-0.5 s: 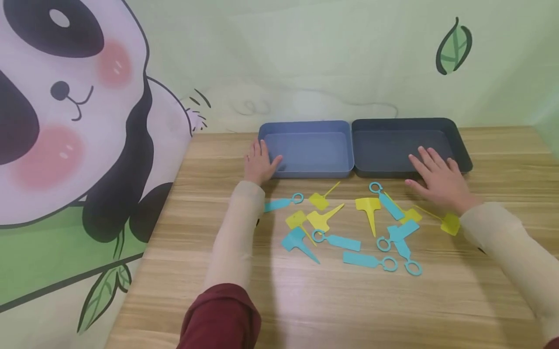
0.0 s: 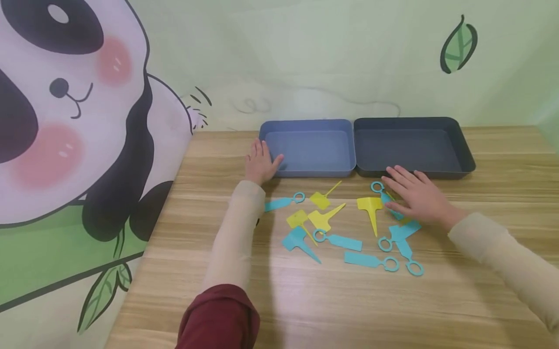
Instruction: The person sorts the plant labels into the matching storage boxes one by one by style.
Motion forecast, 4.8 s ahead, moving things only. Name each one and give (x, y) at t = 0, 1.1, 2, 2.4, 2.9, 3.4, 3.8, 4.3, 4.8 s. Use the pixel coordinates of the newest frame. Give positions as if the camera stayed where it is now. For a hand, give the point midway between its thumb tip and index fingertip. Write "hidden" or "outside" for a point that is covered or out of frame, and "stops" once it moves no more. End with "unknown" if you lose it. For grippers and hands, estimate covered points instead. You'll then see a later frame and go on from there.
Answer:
yellow T-shaped plant label: (370, 207) (370, 207) (373, 207) (377, 209) (378, 211) (378, 184) (392, 155) (406, 147) (400, 154)
right hand: (373, 191) (357, 203) (359, 203) (365, 199) (371, 200) (374, 176) (391, 152) (403, 147) (399, 152)

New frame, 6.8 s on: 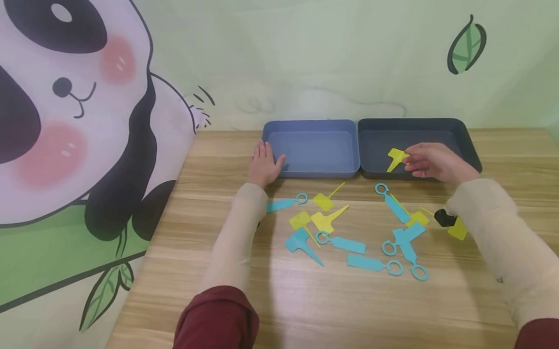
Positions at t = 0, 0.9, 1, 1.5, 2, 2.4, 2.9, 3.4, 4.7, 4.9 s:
yellow thin-stemmed rectangular label: (415, 216) (415, 216) (415, 216) (416, 216) (423, 216) (429, 219) (421, 214) (407, 182) (393, 158) (393, 156)
right hand: (391, 154) (382, 193) (381, 194) (380, 197) (388, 194) (401, 191) (409, 184) (413, 162) (405, 147) (405, 149)

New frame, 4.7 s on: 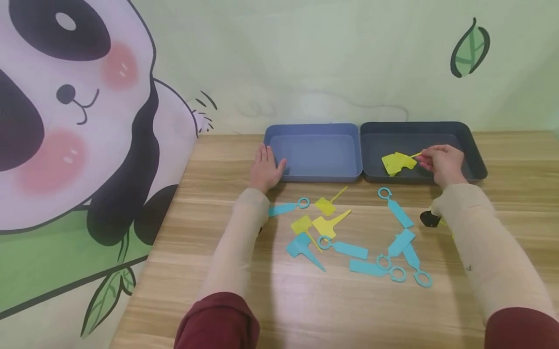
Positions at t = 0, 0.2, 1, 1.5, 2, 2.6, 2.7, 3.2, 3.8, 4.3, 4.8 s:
yellow thin-stemmed rectangular label: (396, 162) (396, 160) (387, 171) stops
right hand: (408, 150) (408, 152) (403, 163) (403, 167) (397, 163) (392, 185) (390, 189) (379, 196) (373, 197) (371, 200) (368, 195)

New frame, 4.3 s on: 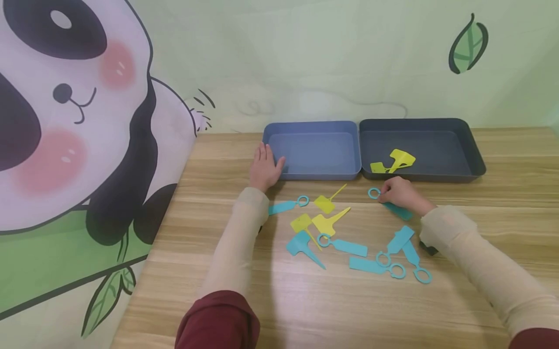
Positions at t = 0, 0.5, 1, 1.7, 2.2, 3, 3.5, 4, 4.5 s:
teal ring-top plant tag: (392, 207) (391, 207) (389, 207) (386, 212) (386, 213) (361, 200) (356, 187) (350, 173) (334, 163)
right hand: (370, 197) (367, 193) (363, 193) (365, 195) (367, 195) (362, 186) (357, 174) (353, 162) (341, 155)

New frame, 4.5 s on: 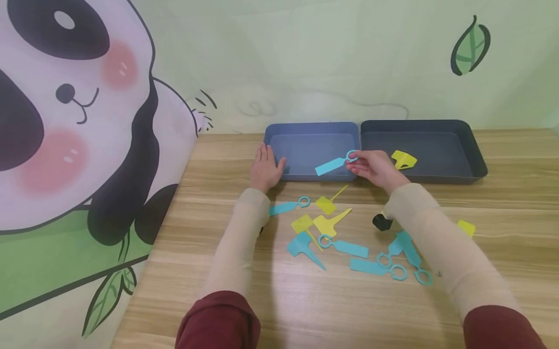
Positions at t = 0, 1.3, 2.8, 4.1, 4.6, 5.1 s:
teal ring-top plant tag: (335, 164) (325, 165) stops
right hand: (342, 155) (334, 159) (334, 156) (312, 221) (316, 235) (316, 236)

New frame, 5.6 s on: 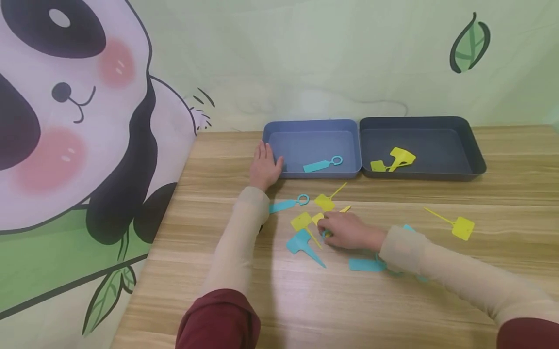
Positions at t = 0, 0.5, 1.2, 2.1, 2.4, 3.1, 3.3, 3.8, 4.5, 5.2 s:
teal ring-top plant tag: (339, 241) (353, 243) (348, 233) (323, 192) (320, 177) (321, 160) (321, 161) (320, 163) (316, 164) (315, 165)
right hand: (318, 234) (324, 225) (335, 204) (332, 176) (332, 169) (332, 159) stops

